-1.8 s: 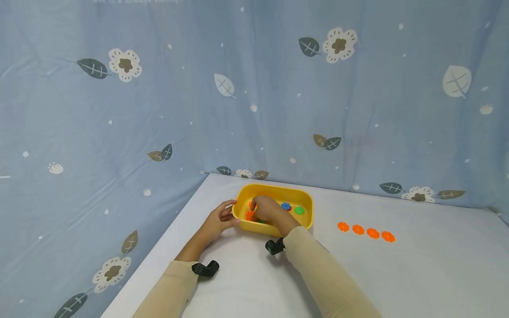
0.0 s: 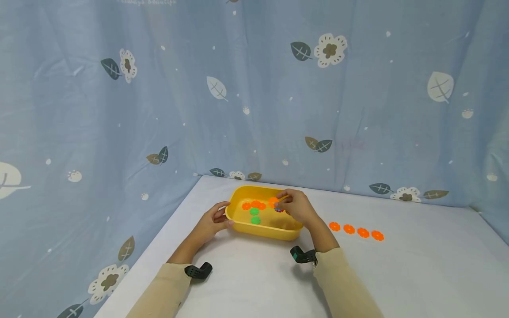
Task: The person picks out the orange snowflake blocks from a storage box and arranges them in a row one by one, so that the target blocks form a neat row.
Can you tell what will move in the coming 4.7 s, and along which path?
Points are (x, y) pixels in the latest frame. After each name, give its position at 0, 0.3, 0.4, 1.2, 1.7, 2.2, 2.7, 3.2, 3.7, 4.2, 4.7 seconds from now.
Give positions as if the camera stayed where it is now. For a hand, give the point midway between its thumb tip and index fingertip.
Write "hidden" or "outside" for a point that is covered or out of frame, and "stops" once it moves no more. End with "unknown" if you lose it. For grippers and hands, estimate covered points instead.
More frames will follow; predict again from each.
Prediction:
orange snowflake block: (273, 202) (282, 200) (287, 199) (316, 205) (338, 211) (356, 218) (374, 226) (390, 232) (393, 237) stops
right hand: (274, 203) (284, 202) (289, 201) (320, 206) (341, 212) (359, 220) (377, 228) (395, 234) (401, 238) stops

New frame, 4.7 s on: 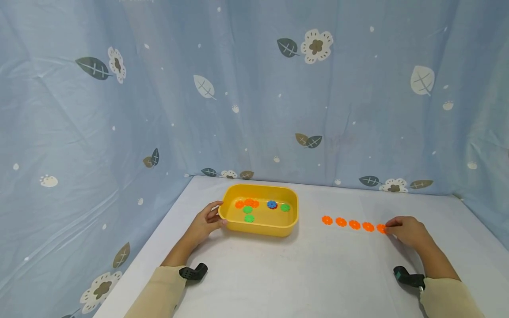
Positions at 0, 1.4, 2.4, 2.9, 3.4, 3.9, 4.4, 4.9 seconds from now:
right hand: (389, 231) (329, 194) (266, 195) (254, 204) (253, 210) stops

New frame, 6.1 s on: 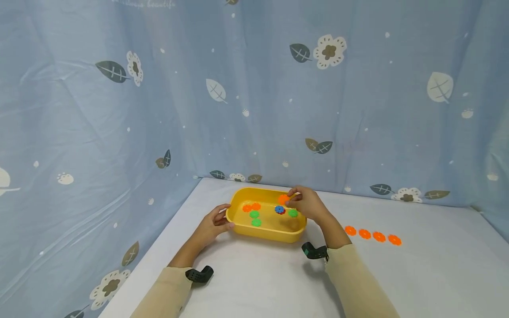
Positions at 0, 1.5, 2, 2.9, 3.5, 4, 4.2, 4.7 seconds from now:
orange snowflake block: (284, 200) (354, 214) (384, 226) (410, 240) stops
right hand: (286, 202) (358, 215) (390, 229) (419, 241) (420, 243) (416, 238) (403, 230) (358, 214)

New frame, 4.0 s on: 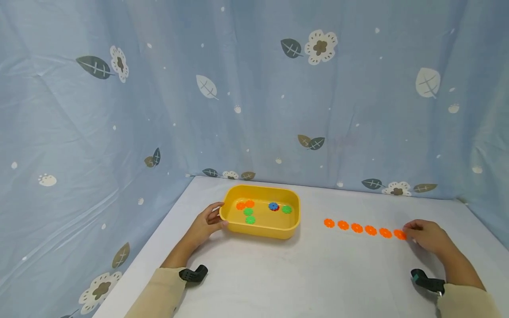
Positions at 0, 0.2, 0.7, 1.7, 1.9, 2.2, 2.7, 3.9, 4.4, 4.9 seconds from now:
orange snowflake block: (250, 204) (250, 204) (250, 204) (250, 204) (250, 204) (249, 203) (254, 208) (262, 204) (281, 194) (301, 191)
right hand: (406, 231) (393, 224) (350, 209) (260, 198) (252, 202) (249, 207) (255, 210) (265, 205) (283, 194) (303, 191)

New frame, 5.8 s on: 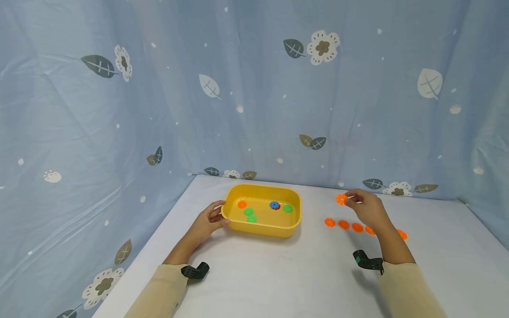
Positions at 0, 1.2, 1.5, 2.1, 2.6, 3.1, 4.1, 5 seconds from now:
orange snowflake block: (342, 200) (399, 222) (411, 227) (416, 235) (417, 235) (416, 235) hidden (415, 236)
right hand: (346, 199) (408, 223) (421, 229) (427, 236) (427, 237) (427, 238) (379, 210) (308, 190)

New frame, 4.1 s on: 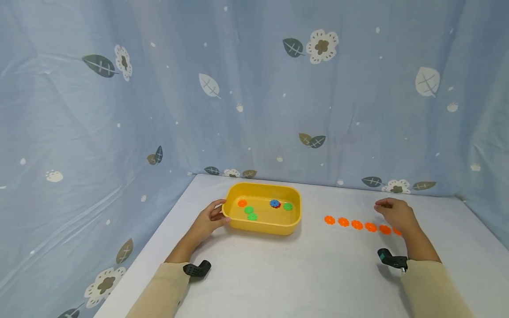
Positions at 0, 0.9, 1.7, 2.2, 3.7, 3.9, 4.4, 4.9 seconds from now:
right hand: (378, 207) (308, 189) (266, 185) (243, 199) (239, 206) (241, 204) (244, 202) (247, 196)

